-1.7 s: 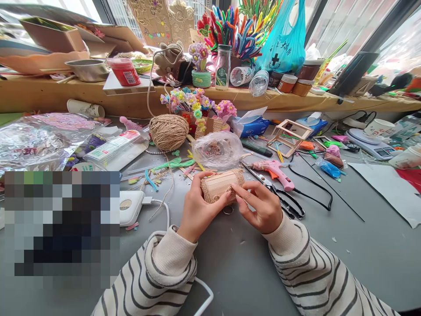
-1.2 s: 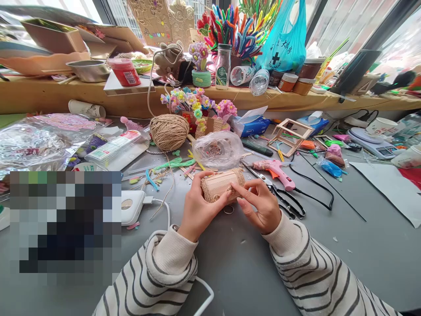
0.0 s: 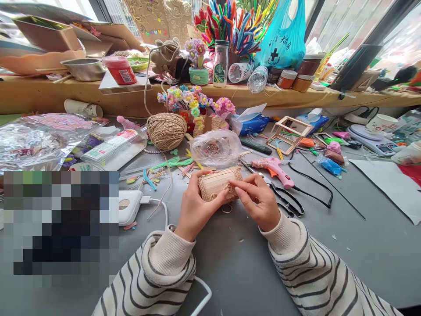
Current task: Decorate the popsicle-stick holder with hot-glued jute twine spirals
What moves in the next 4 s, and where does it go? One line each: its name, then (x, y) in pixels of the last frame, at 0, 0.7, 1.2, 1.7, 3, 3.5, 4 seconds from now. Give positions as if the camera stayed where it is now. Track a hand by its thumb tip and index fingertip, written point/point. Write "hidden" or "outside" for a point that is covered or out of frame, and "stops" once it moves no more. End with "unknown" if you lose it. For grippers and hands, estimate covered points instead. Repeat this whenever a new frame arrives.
popsicle-stick holder with twine trim: (220, 185) (220, 185) (220, 186) (221, 186) (220, 189) (215, 191) (214, 191)
left hand: (225, 191)/(212, 174) (225, 191)/(212, 174) (226, 191)/(213, 175) (219, 185)/(212, 173) (205, 182)/(207, 168) unknown
right hand: (240, 191)/(230, 181) (240, 190)/(233, 186) (239, 190)/(233, 184) (235, 194)/(236, 183) (229, 192)/(236, 176) (221, 225)/(218, 196) (223, 213)/(215, 197)

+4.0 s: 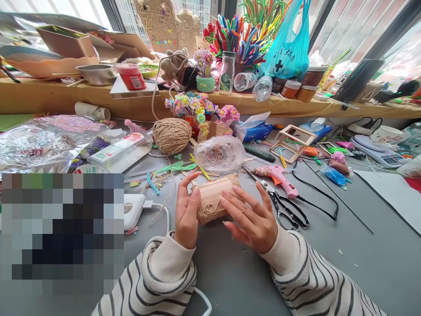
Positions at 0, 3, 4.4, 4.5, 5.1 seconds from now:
popsicle-stick holder with twine trim: (218, 198) (218, 201) (216, 175) (216, 175) (212, 173)
right hand: (227, 221)/(220, 204) (256, 190)/(255, 186) (253, 189)/(252, 188) stops

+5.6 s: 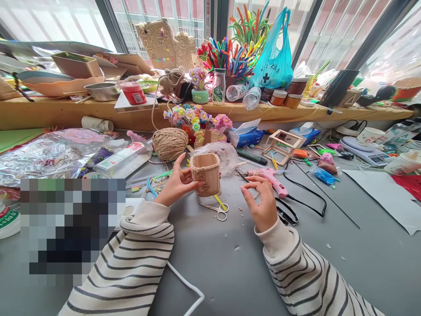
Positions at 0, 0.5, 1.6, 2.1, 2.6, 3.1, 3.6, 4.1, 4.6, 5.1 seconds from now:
popsicle-stick holder with twine trim: (205, 175) (209, 181) (215, 189) stops
left hand: (204, 182)/(187, 155) (201, 178)/(196, 163) (209, 186)/(201, 166) stops
right hand: (244, 188)/(244, 188) (244, 188)/(243, 189) (224, 188)/(221, 189) (226, 187)/(222, 190) (225, 193)/(223, 196) (232, 188)/(228, 189) (230, 189)/(225, 191) (226, 194)/(224, 197) (233, 188)/(231, 188) (249, 176)/(248, 176)

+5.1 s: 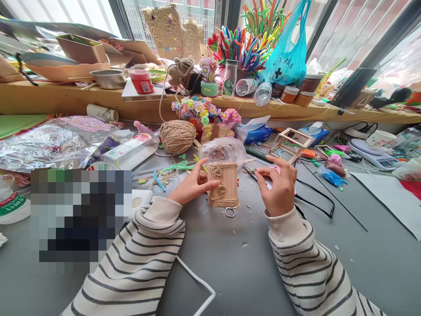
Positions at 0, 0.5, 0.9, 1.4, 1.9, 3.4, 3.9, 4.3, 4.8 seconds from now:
popsicle-stick holder with twine trim: (223, 184) (225, 184) (229, 182) (231, 181) (241, 175) (245, 174) stops
jute twine strand: hidden hidden hidden hidden hidden (217, 205) (233, 203) (244, 183) (245, 181)
left hand: (218, 182)/(208, 159) (221, 191)/(211, 157) (222, 199)/(215, 159) (221, 196)/(216, 164) (213, 181)/(212, 165) (224, 190)/(218, 199) (230, 202)/(228, 200) (238, 184)/(233, 189) (236, 182)/(231, 186)
right hand: (259, 174)/(258, 173) (248, 180)/(249, 175) (242, 182)/(243, 179) (246, 179)/(247, 176) (251, 177)/(252, 174) (210, 208)/(212, 214) (236, 211)/(236, 215) (252, 185)/(253, 187) (254, 180)/(257, 182)

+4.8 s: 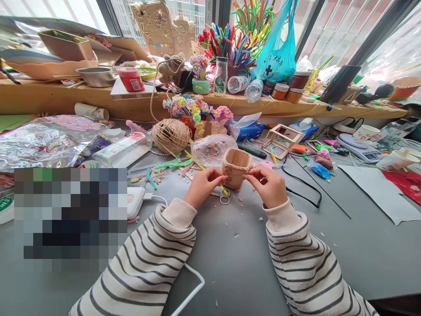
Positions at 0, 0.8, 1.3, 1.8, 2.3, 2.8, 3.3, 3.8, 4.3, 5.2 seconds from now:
jute twine strand: (236, 176) (235, 175) (235, 174) (239, 177) (237, 178) (239, 179) (237, 179) (234, 167) (236, 169) (238, 169)
left hand: (228, 177)/(223, 181) (225, 178)/(223, 180) (222, 178)/(220, 180) (229, 185)/(227, 186) (229, 181)/(222, 182) (230, 185)/(225, 191) (229, 185)/(224, 192) (223, 177)/(220, 180) (225, 179)/(221, 182) (225, 178)/(218, 187)
right hand: (245, 175)/(248, 176) (248, 173)/(248, 176) (251, 173)/(251, 174) (254, 171)/(253, 173) (249, 175)/(250, 175) (252, 173)/(251, 173) (247, 171)/(251, 171) (243, 161)/(244, 159) (248, 157)/(247, 157) (253, 158)/(251, 158)

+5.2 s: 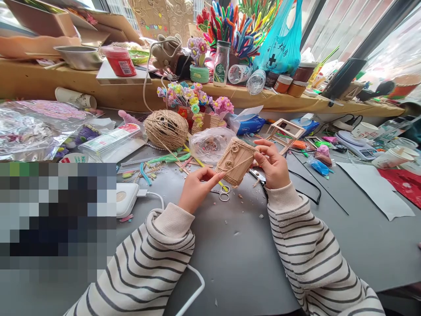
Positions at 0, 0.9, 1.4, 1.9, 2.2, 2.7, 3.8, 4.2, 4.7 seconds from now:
popsicle-stick holder with twine trim: (236, 161) (238, 161) (237, 161) (236, 165) (233, 171) (234, 170) (234, 169) (237, 165) (238, 165)
left hand: (225, 174)/(217, 183) (225, 174)/(218, 182) (224, 173)/(217, 182) (224, 174)/(212, 168) (227, 178)/(214, 159) (213, 169)/(209, 178) (214, 169)/(210, 179) (224, 181)/(218, 189) (224, 181)/(219, 189)

